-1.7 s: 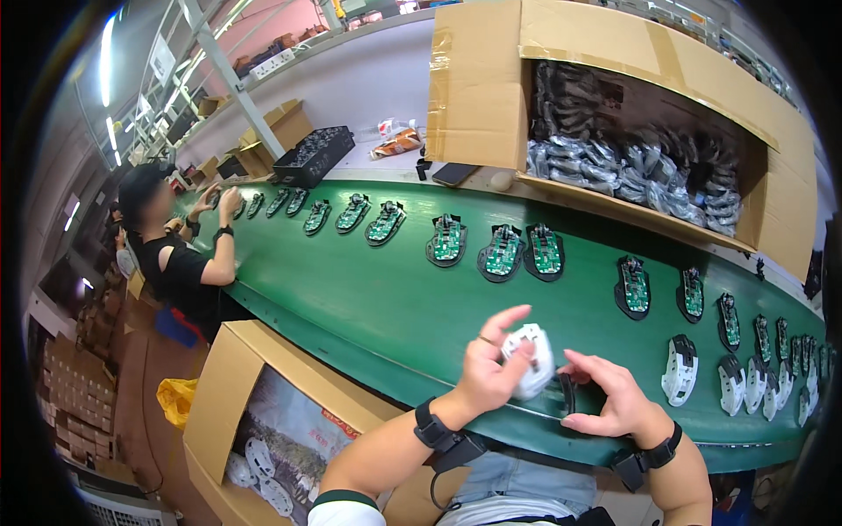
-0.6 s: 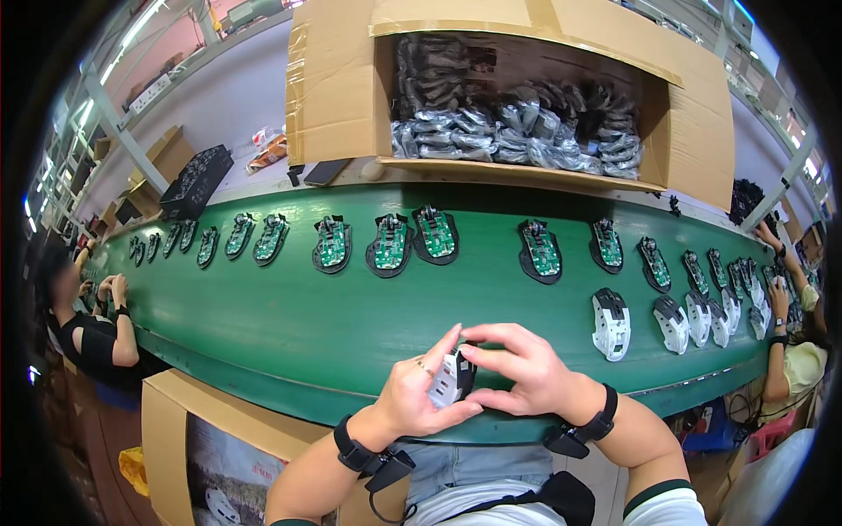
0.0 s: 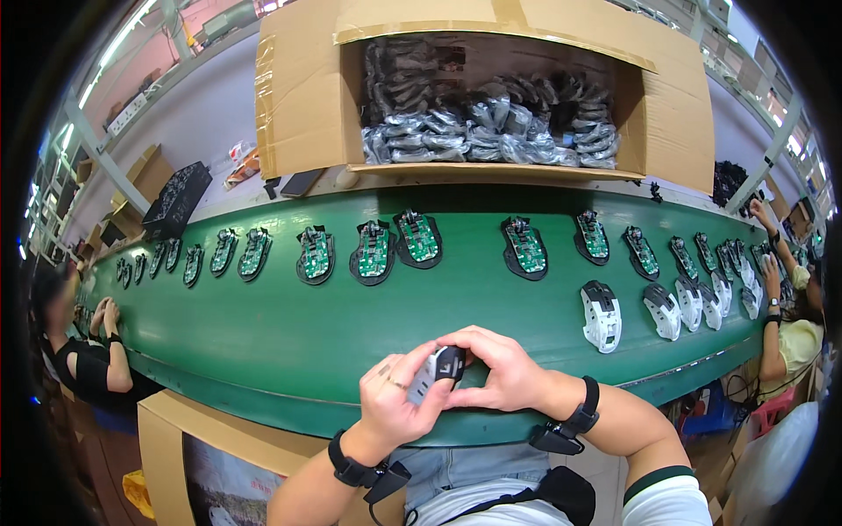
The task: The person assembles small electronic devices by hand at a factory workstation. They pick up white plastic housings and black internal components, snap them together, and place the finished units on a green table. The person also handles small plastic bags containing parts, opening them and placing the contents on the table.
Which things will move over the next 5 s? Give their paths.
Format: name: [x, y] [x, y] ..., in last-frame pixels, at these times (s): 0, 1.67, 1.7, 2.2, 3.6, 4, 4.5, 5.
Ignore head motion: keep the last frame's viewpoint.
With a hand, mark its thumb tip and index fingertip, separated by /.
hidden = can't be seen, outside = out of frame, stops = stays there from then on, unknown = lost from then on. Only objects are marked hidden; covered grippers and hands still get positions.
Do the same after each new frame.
white mouse housing: [426, 375] [466, 367] [466, 366] [463, 373] [506, 354] stops
black mouse button cover: [450, 363] [471, 396] [471, 397] [463, 400] [495, 329] stops
left hand: [446, 379]/[432, 344] [463, 396]/[458, 369] [462, 397]/[458, 371] [454, 407]/[452, 382] [435, 387]/[436, 375] [445, 399]/[446, 389] [446, 399]/[451, 389] [436, 400]/[438, 389]
right hand: [445, 396]/[440, 342] [486, 401]/[479, 373] [486, 400]/[478, 372] [478, 406]/[472, 389] [521, 307]/[539, 279] [545, 138]/[537, 116] [541, 128]/[539, 114] [502, 144]/[496, 107]

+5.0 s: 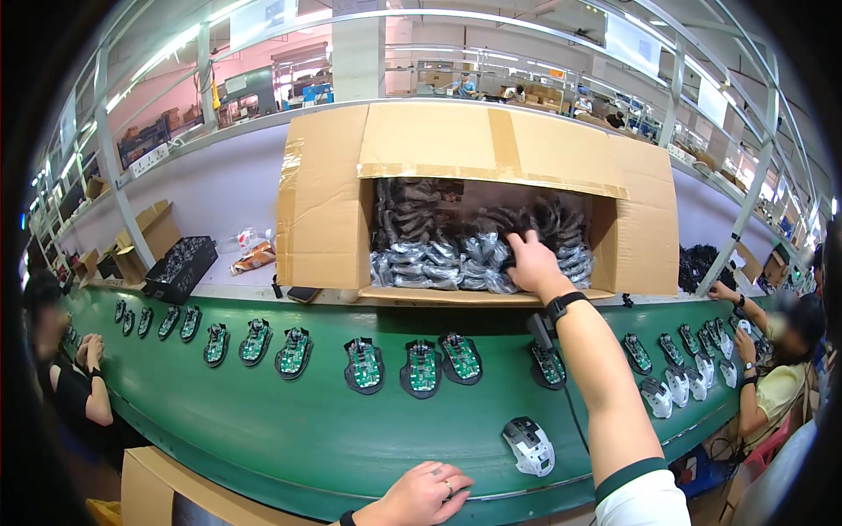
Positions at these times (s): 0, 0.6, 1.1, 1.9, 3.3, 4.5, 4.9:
black mouse button cover: hidden hidden hidden [456, 262] [440, 461] stops
left hand: [465, 495]/[467, 486] [465, 495]/[469, 484] [460, 493]/[466, 482] [453, 491]/[460, 479] outside outside outside
right hand: [512, 272]/[508, 238] [502, 208]/[512, 208] [432, 255]/[448, 244] [451, 270]/[460, 260] [447, 474]/[423, 433] stops

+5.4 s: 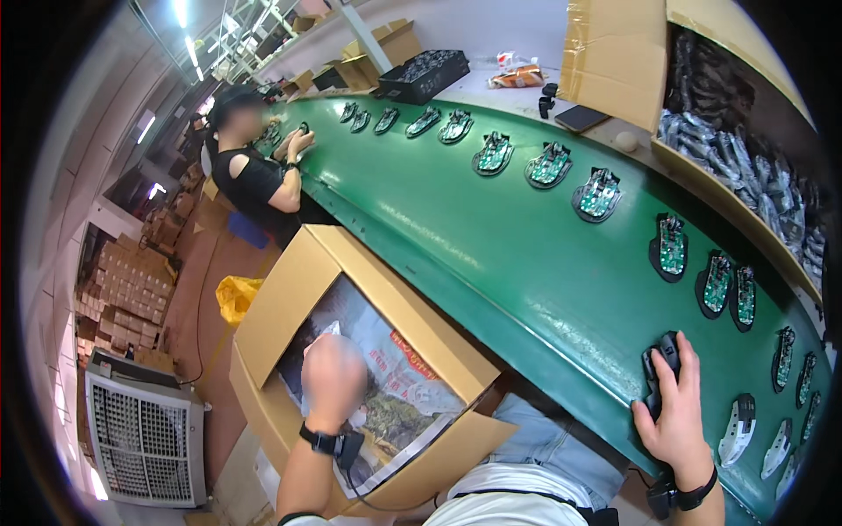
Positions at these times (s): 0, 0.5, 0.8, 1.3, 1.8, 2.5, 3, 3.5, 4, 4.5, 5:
white mouse housing: hidden hidden hidden hidden hidden [395, 305] [457, 204] [587, 230] [622, 281] [613, 314] [608, 338]
white mouse housing: hidden [415, 196] [426, 182] [507, 233] stops
white mouse housing: hidden hidden hidden hidden hidden [360, 282] [418, 184] [466, 210] stops
white mouse housing: hidden [400, 182] [405, 186] [416, 194] stops
white mouse housing: hidden [385, 188] [393, 186] [407, 182] stops
black mouse button cover: [654, 388] [645, 370] [644, 367] [660, 378] [664, 378] [634, 364] [612, 322] [650, 330] [655, 320] [631, 327] [621, 349]
black mouse button cover: [664, 352] [669, 349] [671, 351] [650, 349] [651, 344] [670, 335] [648, 293] stops
black mouse button cover: [654, 364] [660, 365] [666, 370] [633, 363] [633, 355] [677, 345] [666, 317] [666, 317] [666, 317] hidden hidden
left hand: [351, 357]/[339, 344] [421, 190]/[417, 177] [441, 184]/[419, 146] [330, 400]/[310, 383] [372, 387]/[374, 362] [389, 347]/[383, 318] [465, 208]/[449, 171] [593, 238]/[578, 195] [608, 301]/[614, 261] [615, 331]/[626, 296] [618, 362]/[629, 317]
right hand: [643, 408]/[660, 356] [632, 394]/[649, 346] [632, 389]/[649, 341] [651, 399]/[660, 348] [650, 394]/[661, 343] [615, 382]/[637, 331] [613, 343]/[626, 302] [631, 348]/[658, 309] [638, 348]/[672, 299] [620, 355]/[648, 308] [602, 365]/[626, 320]

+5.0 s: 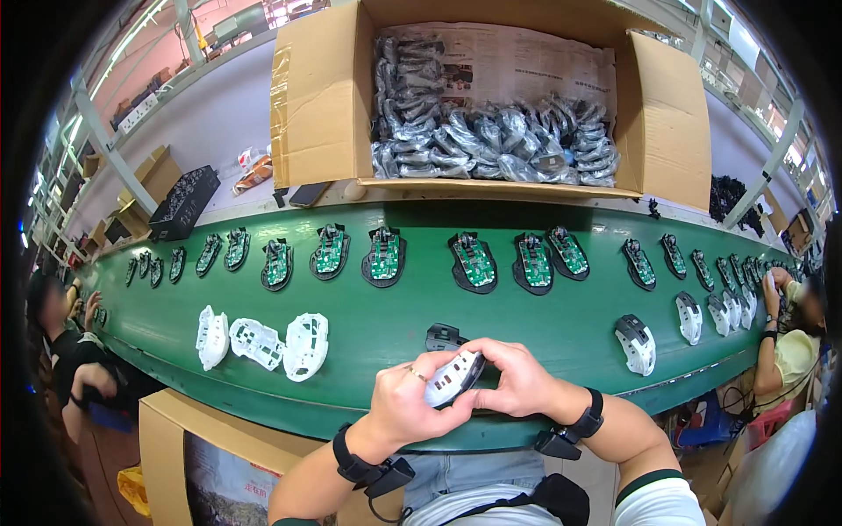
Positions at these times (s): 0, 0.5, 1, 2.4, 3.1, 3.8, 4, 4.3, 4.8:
white mouse housing: [450, 379] [419, 380] [438, 358] [549, 340] stops
white mouse housing: [305, 346] [305, 346] [305, 346] [429, 363] [408, 366] [421, 383] [426, 372] [467, 313] [570, 328]
white mouse housing: [257, 343] [257, 343] [257, 343] [257, 343] [257, 343] [257, 343] [257, 343] [257, 343] [289, 339]
black mouse button cover: [470, 377] [455, 379] [463, 330] [555, 309] stops
black mouse button cover: [445, 338] [445, 338] hidden [453, 342] [430, 357] [445, 373] [447, 380] [499, 298] [528, 304]
left hand: [473, 393]/[455, 354] [439, 378]/[424, 365] [418, 361]/[420, 332] [436, 379]/[424, 333] [429, 375]/[413, 330] [438, 376]/[427, 348] [448, 369]/[423, 370] [420, 346]/[389, 307] [326, 342]/[294, 317]
right hand: [462, 402]/[457, 353] [456, 390]/[447, 360] [489, 322]/[470, 328] [453, 358]/[447, 310] [448, 403]/[442, 330] [451, 383]/[446, 341] [469, 381]/[467, 370] [519, 297]/[508, 280] [511, 365]/[499, 326]

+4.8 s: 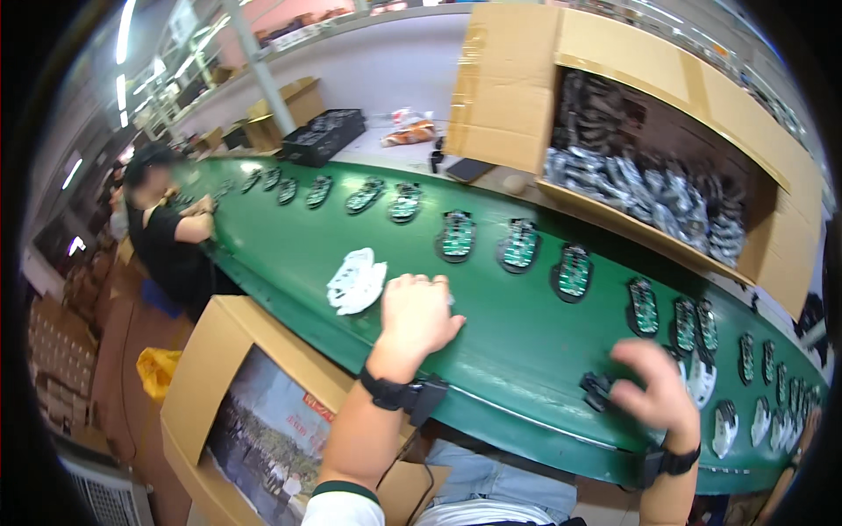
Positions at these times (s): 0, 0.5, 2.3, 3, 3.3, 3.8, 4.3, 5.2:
white mouse housing: [432, 300] [531, 344] [535, 381] [534, 368] [523, 366] [583, 374] [613, 379] [668, 387]
black mouse button cover: [654, 347] [672, 360] stops
black mouse button cover: [599, 391] [595, 373] [545, 379] [540, 362] [529, 366] [591, 343] [677, 342] [677, 342]
left hand: [458, 315]/[434, 281] [543, 350]/[540, 324] [558, 426]/[557, 336] [566, 391]/[557, 336] [543, 357]/[542, 353] [535, 354]/[537, 336] [530, 386]/[531, 373] [538, 405]/[543, 392]
right hand: [617, 394]/[621, 356] [593, 379]/[600, 351] [543, 416]/[558, 365] [543, 393]/[561, 354] [564, 378]/[557, 364] [598, 351]/[590, 348] [572, 364]/[574, 354] [644, 225]/[661, 212]

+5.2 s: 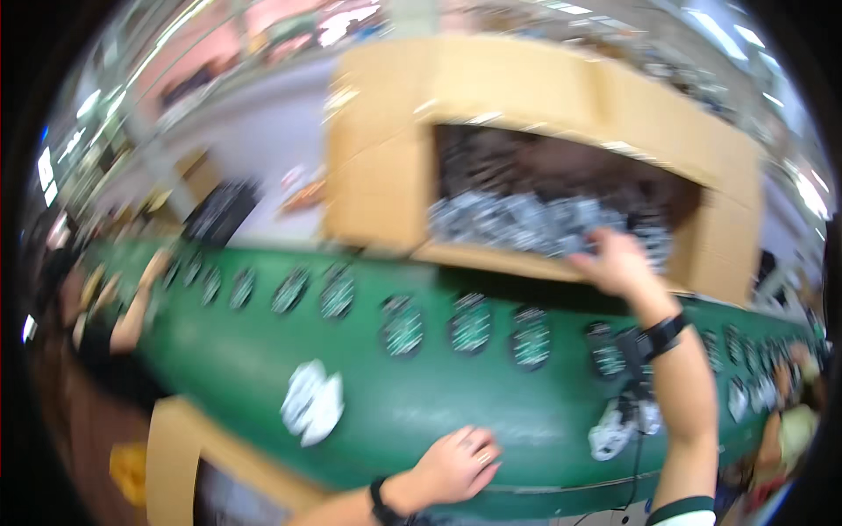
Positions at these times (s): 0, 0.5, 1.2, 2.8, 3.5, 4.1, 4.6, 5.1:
white mouse housing: [322, 409] [322, 409] [322, 409] [322, 409] [322, 409] [351, 408] [360, 377] [426, 415]
small clear plastic bag: [584, 245] [531, 348] [517, 370] [482, 401] [518, 406] [594, 464] stops
black mouse button cover: hidden [536, 350] hidden [490, 417] [521, 428] [540, 411] [468, 424] [507, 425]
black mouse button cover: hidden [526, 358] hidden [479, 419] [510, 437] [516, 415] [450, 427] [469, 424]
left hand: [494, 465]/[496, 454] [498, 432]/[492, 418] [508, 455]/[498, 446] [482, 428]/[475, 416] [473, 441]/[469, 440] [379, 398]/[347, 390] [374, 376]/[353, 358] [443, 414]/[425, 383]
right hand: [576, 262]/[594, 240] [562, 339]/[567, 338] [548, 355]/[555, 354] [503, 426]/[508, 394] [559, 376]/[563, 374] [555, 431]/[567, 401] [472, 427]/[478, 412] [511, 450]/[519, 408]

